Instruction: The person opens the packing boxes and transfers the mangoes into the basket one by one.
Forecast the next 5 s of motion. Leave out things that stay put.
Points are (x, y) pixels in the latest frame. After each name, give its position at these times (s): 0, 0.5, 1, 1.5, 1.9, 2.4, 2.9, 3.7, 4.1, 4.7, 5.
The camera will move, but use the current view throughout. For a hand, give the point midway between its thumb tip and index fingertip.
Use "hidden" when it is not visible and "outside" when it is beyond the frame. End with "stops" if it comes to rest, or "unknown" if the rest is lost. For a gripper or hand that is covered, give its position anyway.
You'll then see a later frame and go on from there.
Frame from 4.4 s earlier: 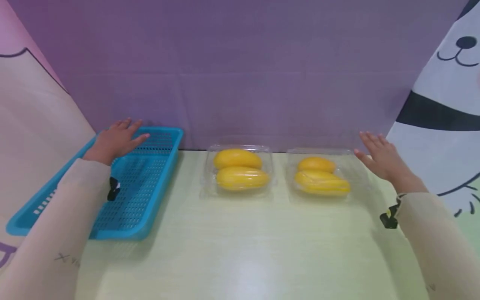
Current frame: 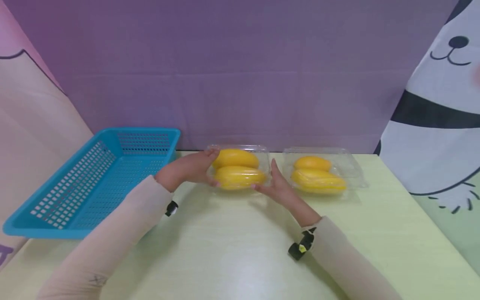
left hand: (221, 166) (217, 170) (217, 172) (217, 172) (216, 172) (216, 168) (216, 170) (217, 171) (215, 171) (218, 169) (235, 172)

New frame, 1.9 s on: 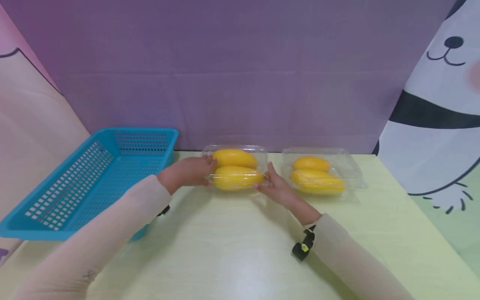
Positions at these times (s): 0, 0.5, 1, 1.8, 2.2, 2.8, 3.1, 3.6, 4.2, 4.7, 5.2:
left hand: (215, 172) (215, 168) (214, 171) (215, 171) (214, 171) (217, 169) (234, 172) (248, 174) (258, 173) (260, 170) (260, 170)

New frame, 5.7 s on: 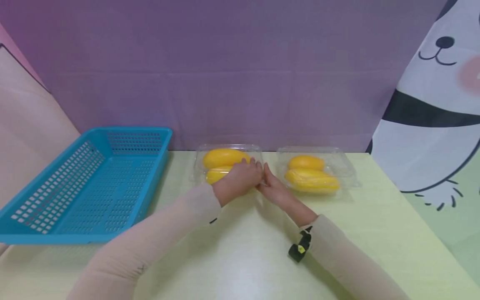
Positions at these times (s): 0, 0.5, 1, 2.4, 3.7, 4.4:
left hand: (258, 170) (257, 171) (257, 172) (257, 170) (253, 167) (255, 154)

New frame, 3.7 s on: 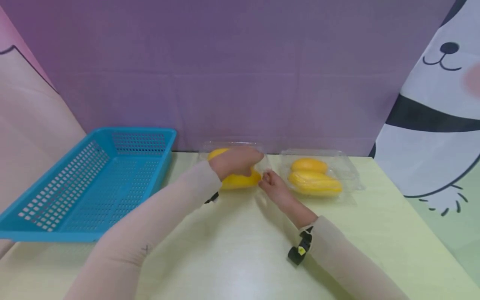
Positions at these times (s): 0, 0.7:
left hand: (256, 169) (258, 156)

